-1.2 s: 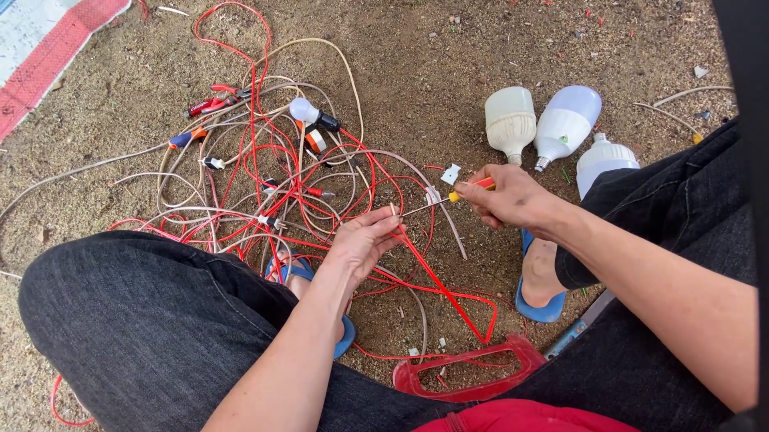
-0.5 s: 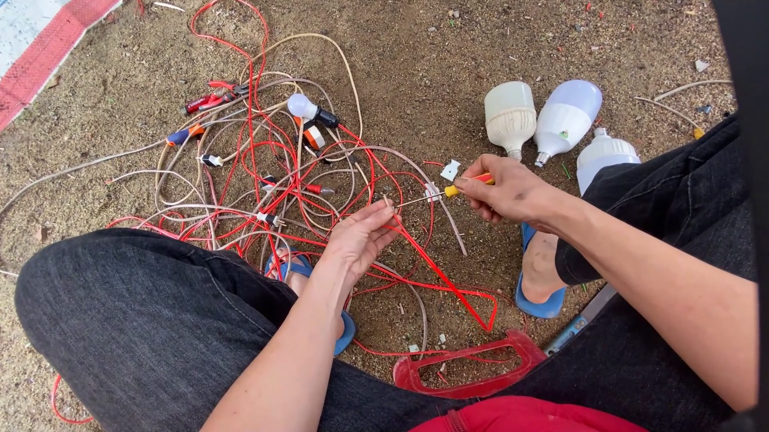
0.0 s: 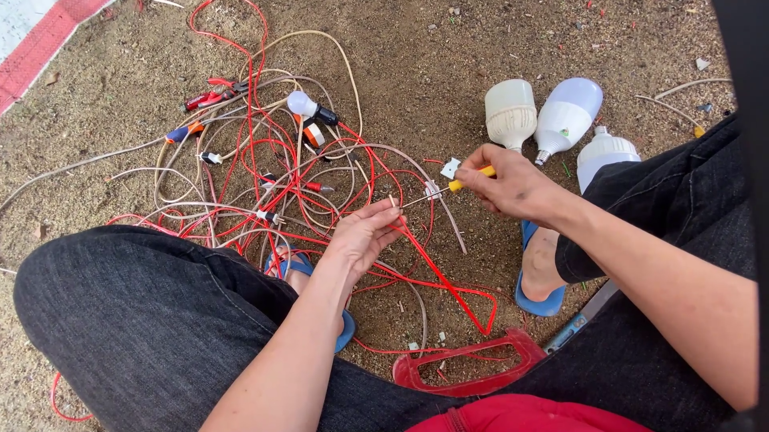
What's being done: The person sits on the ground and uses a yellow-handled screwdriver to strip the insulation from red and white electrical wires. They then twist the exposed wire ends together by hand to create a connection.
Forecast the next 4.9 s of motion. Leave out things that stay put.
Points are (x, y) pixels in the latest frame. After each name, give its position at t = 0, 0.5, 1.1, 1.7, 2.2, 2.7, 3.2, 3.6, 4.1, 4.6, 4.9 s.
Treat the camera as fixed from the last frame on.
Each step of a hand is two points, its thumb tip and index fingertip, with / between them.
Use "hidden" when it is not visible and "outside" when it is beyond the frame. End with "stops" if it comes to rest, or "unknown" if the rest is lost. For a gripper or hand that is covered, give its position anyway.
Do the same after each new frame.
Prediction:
yellow-handled screwdriver: (455, 185) (454, 188) (459, 195) (464, 201) (463, 193) (456, 195) (458, 192) (462, 192) (492, 170) (408, 197) (404, 198)
red wire with brass plug pins: (435, 270) (434, 272) (433, 277) (432, 281) (434, 278) (434, 273) (433, 271) (433, 269) (424, 231) (432, 221) (435, 222)
left hand: (394, 212)/(392, 201) (395, 216)/(394, 203) (398, 219)/(396, 206) (404, 221)/(399, 208) (404, 217)/(401, 204) (397, 211)/(394, 203) (397, 207)/(396, 199) (398, 207)/(396, 198) (361, 182)/(360, 173) (370, 171)/(369, 142) (365, 157)/(364, 144)
right hand: (458, 173)/(467, 181) (460, 181)/(468, 185) (466, 184)/(476, 197) (469, 190)/(476, 208) (468, 181)/(478, 194) (466, 192)/(468, 193) (466, 185)/(473, 191) (468, 183)/(473, 190) (505, 162)/(504, 163) (418, 189)/(412, 206) (410, 192)/(409, 211)

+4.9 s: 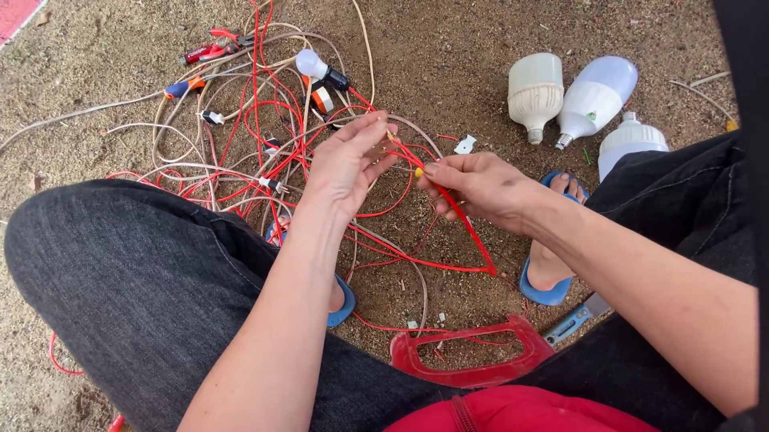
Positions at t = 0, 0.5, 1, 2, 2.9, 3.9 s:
yellow-handled screwdriver: (419, 173) (433, 143) (460, 175) (460, 179) (457, 172) (455, 146)
red wire with brass plug pins: (449, 200) (471, 203) (469, 208) (465, 210) (456, 205) (467, 212)
left hand: (381, 126)/(380, 112) (401, 136)/(393, 131) (416, 137)/(409, 133) (412, 138)/(404, 139) (427, 144)/(413, 122) (432, 137)/(424, 144)
right hand: (426, 167)/(423, 187) (427, 155)/(426, 158) (433, 150)/(432, 153) (435, 156)/(435, 159) (443, 145)/(440, 145) (432, 166)/(442, 163)

